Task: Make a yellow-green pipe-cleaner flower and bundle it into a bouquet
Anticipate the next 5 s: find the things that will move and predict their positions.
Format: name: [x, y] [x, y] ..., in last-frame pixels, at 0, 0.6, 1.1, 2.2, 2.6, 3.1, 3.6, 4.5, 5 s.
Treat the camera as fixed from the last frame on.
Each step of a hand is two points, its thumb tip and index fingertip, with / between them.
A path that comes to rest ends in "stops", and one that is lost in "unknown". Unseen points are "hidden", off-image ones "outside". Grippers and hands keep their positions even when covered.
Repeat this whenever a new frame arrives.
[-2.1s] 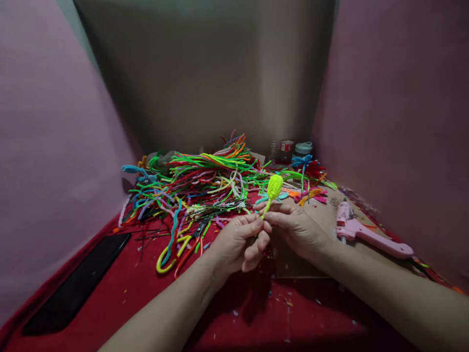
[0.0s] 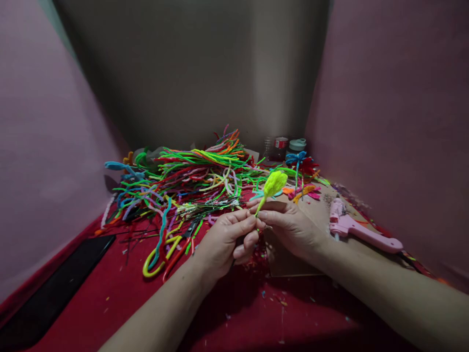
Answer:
left hand: [258, 217]/[261, 228] [252, 224]/[258, 223] [259, 217]/[262, 226] [256, 221]/[259, 219] [253, 221]/[258, 215] [255, 216]/[258, 218] [259, 216]/[258, 226] [258, 220]/[259, 224] [259, 220]/[257, 229]

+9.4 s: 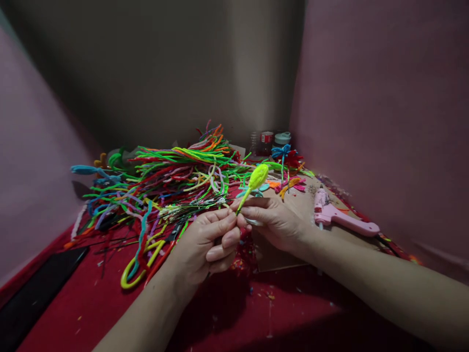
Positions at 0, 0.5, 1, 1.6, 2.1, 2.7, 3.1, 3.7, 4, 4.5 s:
right hand: [242, 214]/[239, 213] [241, 209]/[245, 209] [242, 208]/[243, 204] [242, 207]/[243, 205] [241, 208]/[241, 203] [242, 207]/[238, 207] [244, 211]/[238, 207] [242, 211]/[239, 211] [241, 211]/[241, 210] [244, 210]/[239, 203]

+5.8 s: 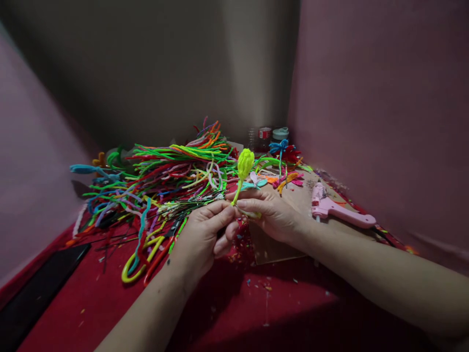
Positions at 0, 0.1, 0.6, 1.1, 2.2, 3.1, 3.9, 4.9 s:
yellow-green pipe-cleaner flower: [243, 170] [244, 171] [250, 170] [254, 174] [256, 169] [249, 170] [249, 171] [255, 171]
right hand: [239, 206]/[231, 199] [239, 207]/[233, 203] [239, 205]/[237, 204] [239, 203]/[238, 201] [241, 204]/[243, 201] [239, 206]/[232, 201] stops

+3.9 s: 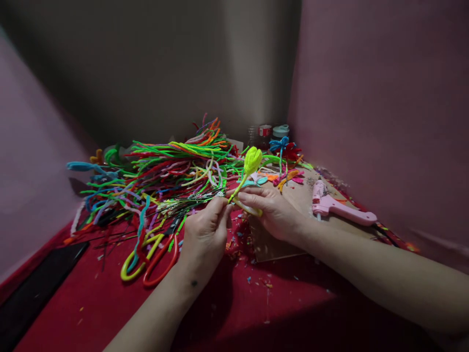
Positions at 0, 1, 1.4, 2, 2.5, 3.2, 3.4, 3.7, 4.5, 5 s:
right hand: [238, 199]/[234, 198] [239, 202]/[231, 198] [238, 203]/[234, 201] [234, 199]/[236, 205] [237, 203]/[236, 203] [236, 203]/[229, 201] [237, 203]/[236, 209] [237, 199]/[238, 208] [238, 203]/[231, 195] [238, 204]/[234, 204]

